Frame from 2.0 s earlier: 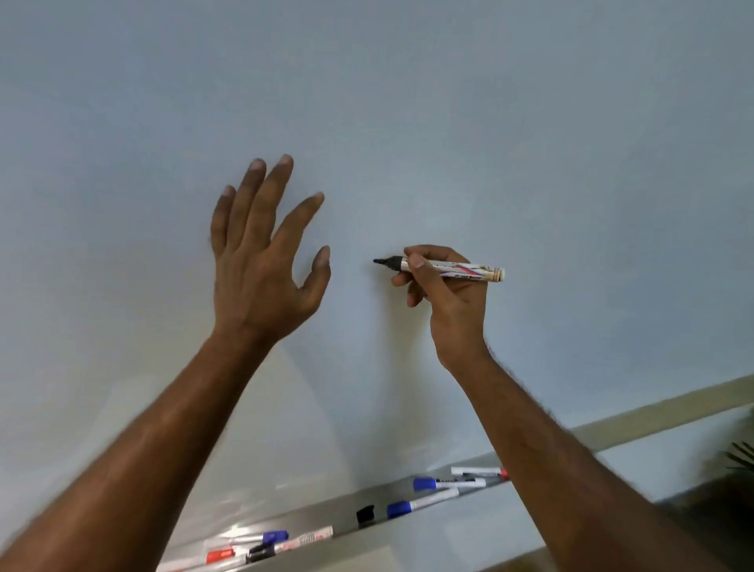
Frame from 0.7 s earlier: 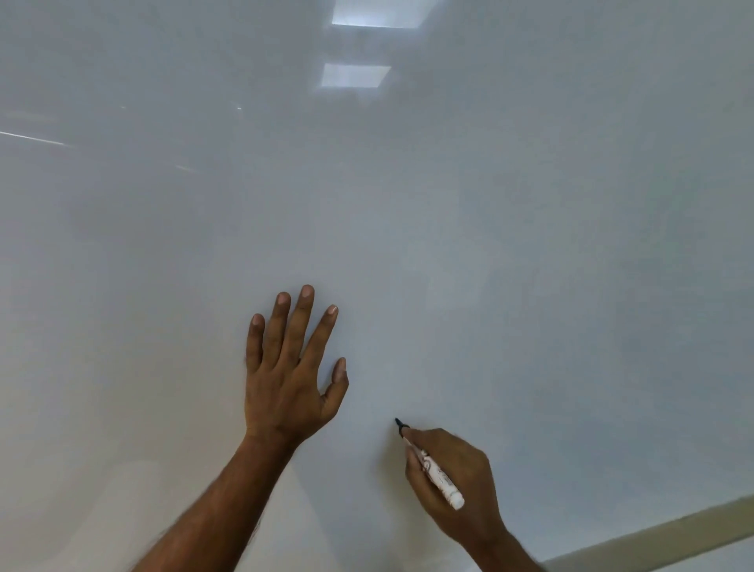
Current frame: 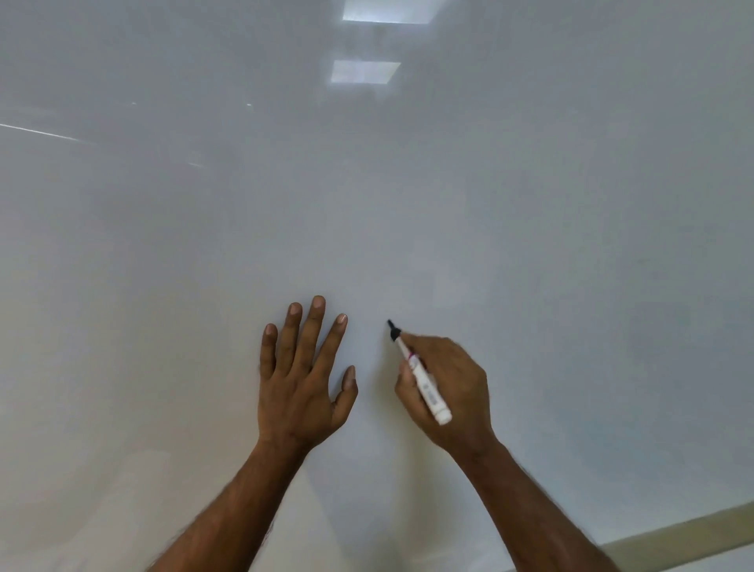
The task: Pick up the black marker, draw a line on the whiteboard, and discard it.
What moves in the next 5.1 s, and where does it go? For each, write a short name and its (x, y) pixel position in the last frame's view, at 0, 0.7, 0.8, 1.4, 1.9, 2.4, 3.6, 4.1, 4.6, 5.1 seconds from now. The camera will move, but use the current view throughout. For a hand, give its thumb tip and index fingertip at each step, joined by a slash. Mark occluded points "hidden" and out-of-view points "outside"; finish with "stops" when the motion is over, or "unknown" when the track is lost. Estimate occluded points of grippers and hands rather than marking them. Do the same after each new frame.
black marker: (421, 374) (439, 462) (450, 465) (468, 559) outside outside outside outside outside outside
left hand: (347, 364)/(334, 311) (356, 446)/(349, 386) (362, 462)/(356, 400) outside/(384, 531) outside outside outside outside outside outside
right hand: (424, 353)/(418, 334) (434, 445)/(427, 424) (437, 453)/(429, 432) (441, 549)/(439, 535) outside outside outside outside outside outside

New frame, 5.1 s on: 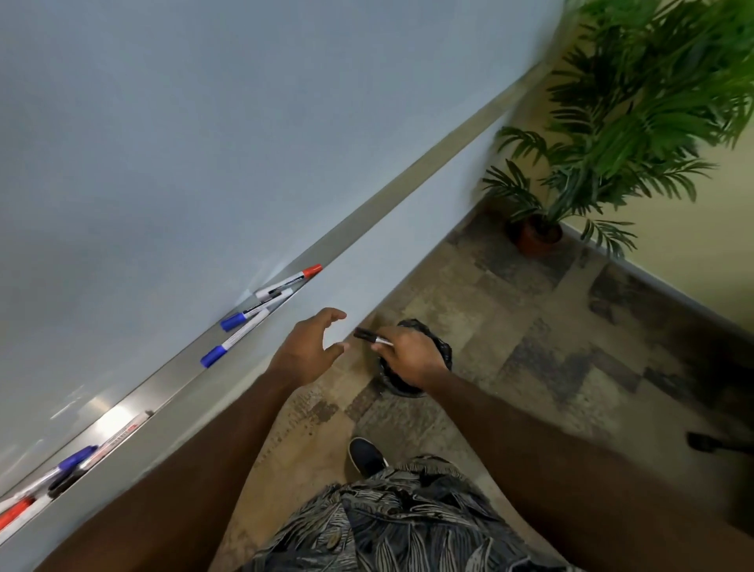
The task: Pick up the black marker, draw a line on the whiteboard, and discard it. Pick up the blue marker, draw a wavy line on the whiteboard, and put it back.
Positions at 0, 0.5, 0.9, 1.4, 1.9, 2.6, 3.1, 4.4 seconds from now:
black marker: (382, 341) (417, 350) hidden hidden hidden hidden hidden hidden
blue marker with white barrel: (236, 337) (236, 337) (236, 337) (236, 337) (236, 337) (218, 350) (216, 360) (246, 335)
blue marker cap: (213, 356) (213, 356) (213, 356) (213, 356) (213, 356) (202, 361) (197, 368) (185, 369)
left hand: (347, 347)/(345, 319) (336, 345)/(331, 323) (334, 347)/(320, 316) (260, 388)/(229, 350) (212, 403)/(164, 369) (185, 382)/(162, 365) (195, 374)/(202, 368) (177, 360)/(171, 345)
right hand: (379, 341)/(383, 336) (427, 306)/(429, 290) (411, 320)/(415, 294) (324, 349)/(318, 309) (227, 370)/(212, 342) (210, 358)/(206, 350) (205, 367)/(210, 363) (219, 345)/(224, 340)

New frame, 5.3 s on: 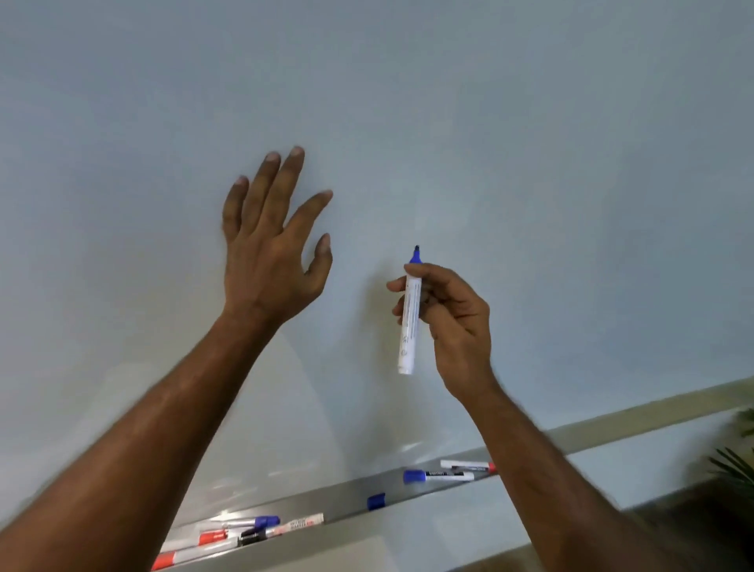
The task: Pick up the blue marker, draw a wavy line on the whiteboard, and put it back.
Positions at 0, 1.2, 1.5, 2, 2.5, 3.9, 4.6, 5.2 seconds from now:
blue marker with white barrel: (411, 311) (431, 276) (428, 329) (484, 173) (464, 213) (464, 336) (464, 457) (462, 513)
left hand: (319, 231)/(317, 191) (324, 230)/(308, 175) (324, 235)/(308, 180) (323, 242)/(307, 188) (323, 251)/(307, 198) (360, 351)/(349, 296) (375, 508)/(376, 463) (371, 512)/(383, 498)
right hand: (424, 306)/(405, 277) (407, 244)/(410, 243) (398, 305)/(403, 311) (449, 149)/(453, 138) (439, 191)/(440, 181) (432, 325)/(434, 320) (437, 453)/(436, 449) (437, 508)/(437, 508)

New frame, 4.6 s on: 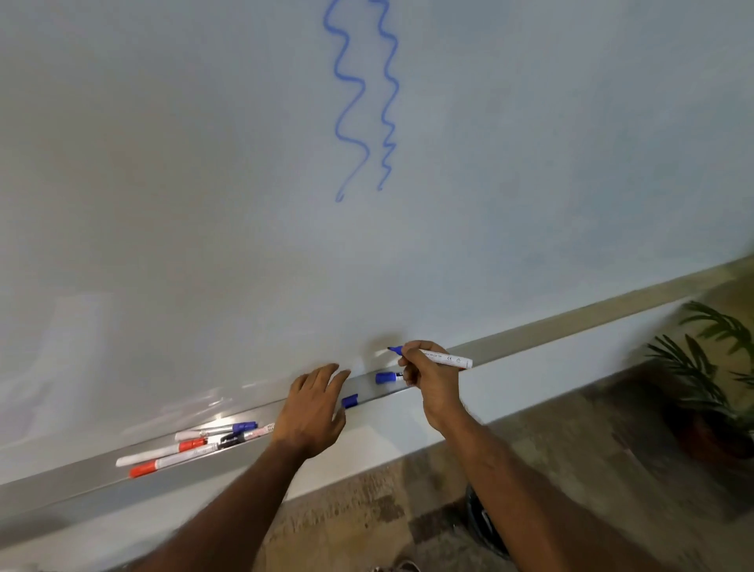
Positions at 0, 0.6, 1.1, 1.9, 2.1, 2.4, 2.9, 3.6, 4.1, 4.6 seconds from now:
blue marker with white barrel: (431, 356) (429, 402) (406, 383) (383, 382) (378, 384) (375, 388) (359, 396) stops
blue marker with black label: (399, 376) (399, 376) (399, 376) (399, 376) (399, 376) (399, 376) (399, 376) (400, 371) (390, 355) (371, 399)
blue marker cap: (385, 377) (385, 377) (385, 377) (385, 377) (385, 377) (385, 377) (385, 377) (384, 375) (370, 351) (356, 356)
left hand: (346, 406)/(347, 368) (345, 410)/(356, 397) (353, 407)/(356, 388) (351, 398)/(354, 394) (347, 399)/(352, 395) (344, 399)/(349, 396) (336, 401)/(338, 398) (336, 404)/(335, 391) (356, 353)/(353, 343) (362, 353)/(369, 363)
right hand: (405, 354)/(404, 350) (406, 401)/(406, 402) (384, 386)/(388, 385) (362, 386)/(361, 393) (357, 388)/(356, 397) (353, 389)/(348, 401) (403, 368)/(402, 368) (400, 376)/(401, 375) (381, 359)/(382, 353) (367, 383)/(356, 382)

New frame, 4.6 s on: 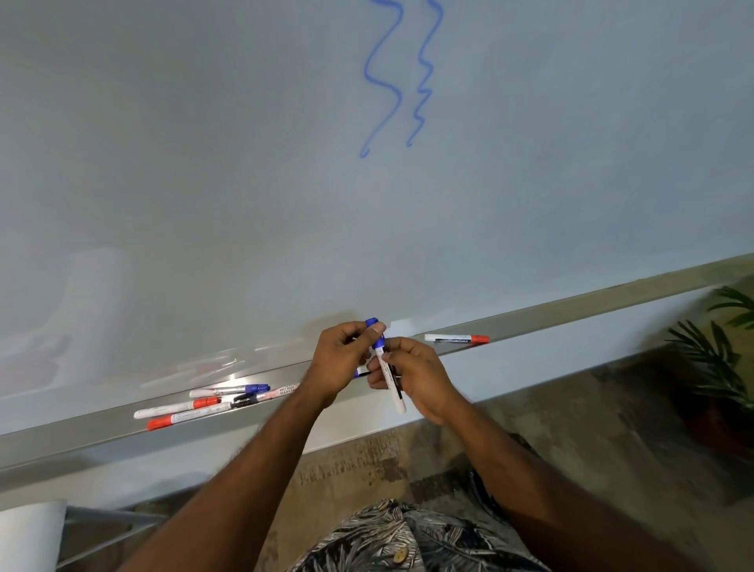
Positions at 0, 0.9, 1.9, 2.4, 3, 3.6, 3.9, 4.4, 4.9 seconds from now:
blue marker with black label: (388, 372) (408, 413) (416, 360) (375, 259) outside (312, 46) (356, 109) outside (276, 58)
blue marker cap: (373, 327) (333, 333) (333, 367) stops
left hand: (380, 324)/(385, 334) (339, 338)/(340, 336) (321, 357)/(319, 340) (260, 211)/(252, 175) (218, 20)/outside (211, 28)/outside (209, 28)/outside (215, 41)/outside (215, 57)/outside
right hand: (383, 354)/(371, 352) (395, 380)/(383, 389) (406, 359)/(404, 344) (387, 264)/(362, 235) outside (312, 34)/(294, 29) (337, 112)/(319, 111) outside (273, 56)/(256, 52)

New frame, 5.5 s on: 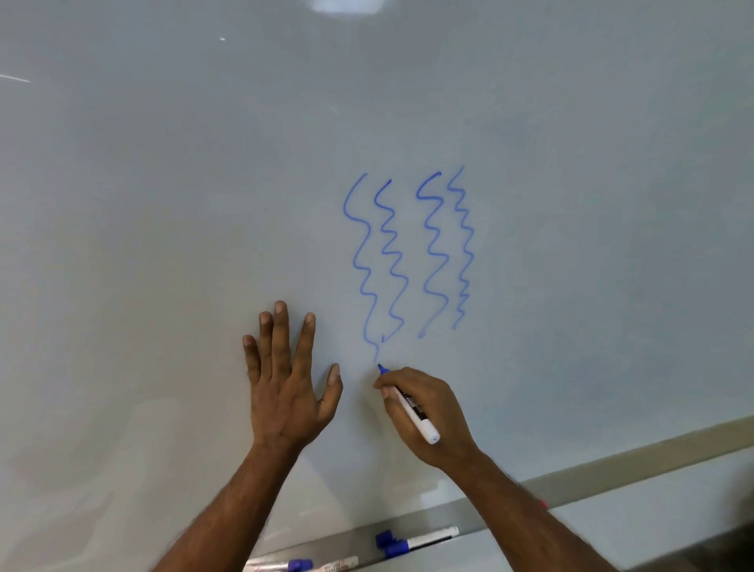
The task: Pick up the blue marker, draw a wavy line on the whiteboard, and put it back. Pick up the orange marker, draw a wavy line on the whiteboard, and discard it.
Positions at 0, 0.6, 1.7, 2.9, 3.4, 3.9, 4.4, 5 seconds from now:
blue marker with black label: (409, 406) (469, 474) (466, 524) (456, 496) (456, 476) (430, 506) (423, 518) (420, 524)
blue marker cap: (384, 539) (384, 539) (385, 536) (427, 500) (431, 483) (406, 512) (398, 524) (395, 532)
left hand: (332, 365)/(304, 317) (379, 525)/(370, 469) (378, 537)/(389, 534) (413, 503)/(410, 490) (416, 486)/(415, 475) (396, 515)/(393, 504) (379, 527)/(378, 509) (381, 535)/(372, 514)
right hand: (394, 387)/(382, 385) (447, 465)/(437, 464) (449, 522)/(441, 527) (439, 492)/(435, 499) (439, 472)/(437, 487) (457, 498)/(458, 497) (455, 515)/(451, 503) (470, 516)/(467, 509)

